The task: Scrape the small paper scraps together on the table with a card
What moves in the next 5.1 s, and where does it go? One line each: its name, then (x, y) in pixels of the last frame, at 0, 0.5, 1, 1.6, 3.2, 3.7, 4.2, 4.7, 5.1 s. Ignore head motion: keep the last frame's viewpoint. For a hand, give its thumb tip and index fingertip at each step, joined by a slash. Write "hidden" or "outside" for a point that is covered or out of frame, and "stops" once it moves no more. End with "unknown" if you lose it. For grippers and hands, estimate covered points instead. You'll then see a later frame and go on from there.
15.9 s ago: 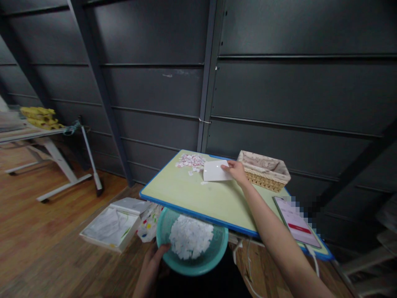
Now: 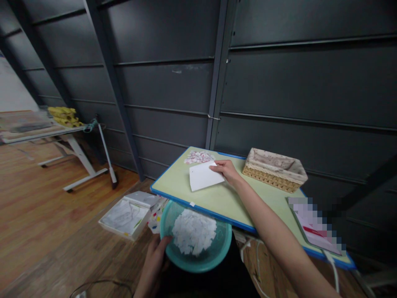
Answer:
white card: (205, 175) (203, 185) (207, 171) (209, 195) (218, 186) (214, 169) (211, 172) (209, 172) (208, 175)
right hand: (209, 169)/(209, 168) (207, 175)/(205, 174) (212, 164)/(213, 163) (197, 175)/(198, 179) (206, 170)/(215, 178) (219, 155)/(222, 163) (217, 158)/(220, 164) (215, 158)/(218, 164) (212, 160)/(216, 167)

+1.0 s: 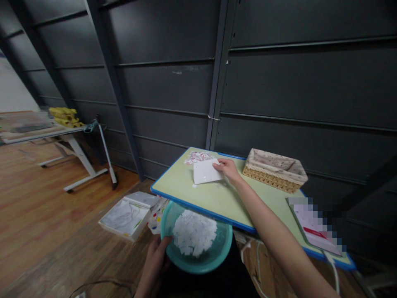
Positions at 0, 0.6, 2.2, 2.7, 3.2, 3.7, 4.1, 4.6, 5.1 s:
white card: (207, 171) (210, 195) (219, 186) (214, 170) (211, 172) (210, 173) (208, 175) (207, 178) (206, 181)
right hand: (212, 164)/(213, 164) (198, 176)/(198, 179) (206, 171)/(215, 179) (219, 156)/(223, 163) (217, 159)/(220, 165) (215, 159)/(219, 165) (212, 161)/(216, 167) (211, 162)/(215, 167) (208, 165)/(213, 171)

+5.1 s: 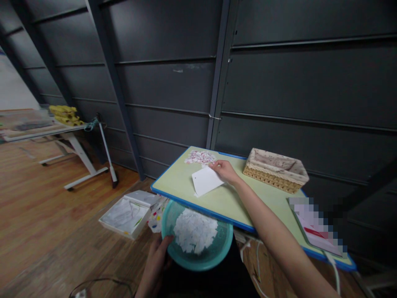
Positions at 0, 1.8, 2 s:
white card: (206, 180) (202, 185) (211, 167)
right hand: (208, 164)/(214, 170) (205, 166)/(209, 172) (217, 155)/(220, 163)

